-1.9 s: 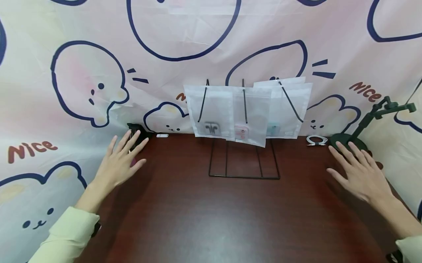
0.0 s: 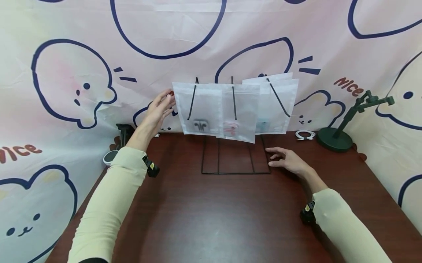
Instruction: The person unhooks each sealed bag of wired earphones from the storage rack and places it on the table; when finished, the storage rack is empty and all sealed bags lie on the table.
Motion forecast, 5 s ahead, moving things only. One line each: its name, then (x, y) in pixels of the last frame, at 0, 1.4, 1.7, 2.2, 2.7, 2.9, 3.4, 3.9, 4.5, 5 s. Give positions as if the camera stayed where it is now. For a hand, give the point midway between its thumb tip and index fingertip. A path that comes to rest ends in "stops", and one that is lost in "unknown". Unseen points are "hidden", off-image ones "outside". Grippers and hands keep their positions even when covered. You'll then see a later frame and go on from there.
sealed bag with white earphones: (199, 110) (194, 130) (190, 136) (184, 155) (174, 173) (176, 173) (182, 169) (185, 169) (192, 173) (192, 173)
left hand: (166, 92) (167, 103) (165, 109) (153, 125) (146, 140) (151, 141) (158, 141) (159, 142) (161, 139) (175, 120)

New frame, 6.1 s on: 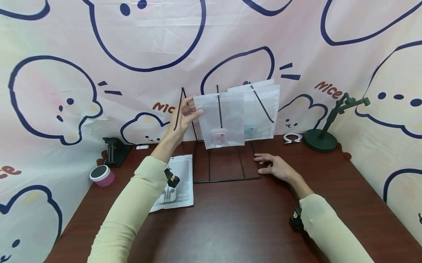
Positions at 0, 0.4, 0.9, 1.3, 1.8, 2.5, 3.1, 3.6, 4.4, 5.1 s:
sealed bag with pink earphones: (221, 120) (221, 124) (222, 138) (223, 153) (219, 162) (163, 173) (106, 183) (89, 196) (125, 186) (138, 186)
left hand: (196, 103) (198, 106) (197, 117) (195, 130) (188, 139) (128, 149) (64, 154) (62, 160) (112, 147) (130, 156)

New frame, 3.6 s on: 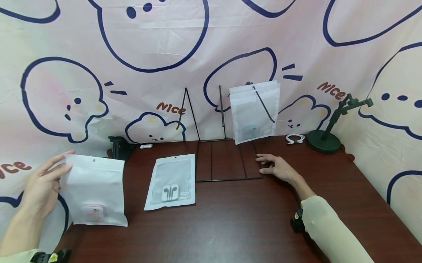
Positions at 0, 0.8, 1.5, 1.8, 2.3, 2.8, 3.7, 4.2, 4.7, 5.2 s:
sealed bag with pink earphones: (94, 191) (129, 182) (142, 183) (132, 181) stops
left hand: (70, 157) (117, 145) (134, 154) (139, 148) (177, 146) (195, 161) (193, 164) stops
right hand: (254, 165) (254, 165) (254, 165) (254, 165) (254, 165) (254, 165) (254, 165) (272, 119) (273, 103) (271, 101)

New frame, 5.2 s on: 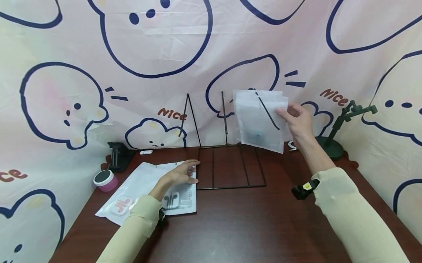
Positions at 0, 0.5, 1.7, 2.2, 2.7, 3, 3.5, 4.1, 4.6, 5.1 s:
sealed bag with mint green earphones: (262, 122) (267, 131) (284, 154) (292, 166) (299, 174) (297, 177) (294, 177) (291, 180) (289, 180) (290, 190)
right hand: (274, 107) (276, 106) (299, 125) (312, 137) (315, 148) (309, 148) (306, 148) (301, 155) (299, 154) (301, 150)

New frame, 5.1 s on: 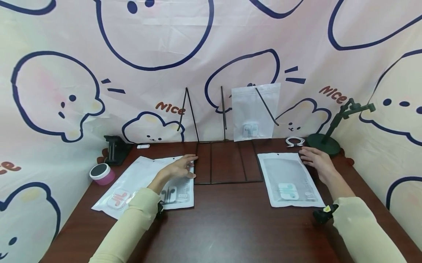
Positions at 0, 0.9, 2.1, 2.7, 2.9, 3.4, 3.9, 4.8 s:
sealed bag with blue earphones: (255, 112) (255, 112) (256, 115) (265, 122) (266, 127) (272, 139) (281, 156) (349, 177)
right hand: (299, 147) (287, 107) (270, 93) (275, 96) (279, 100) (287, 113) (299, 126) (368, 148)

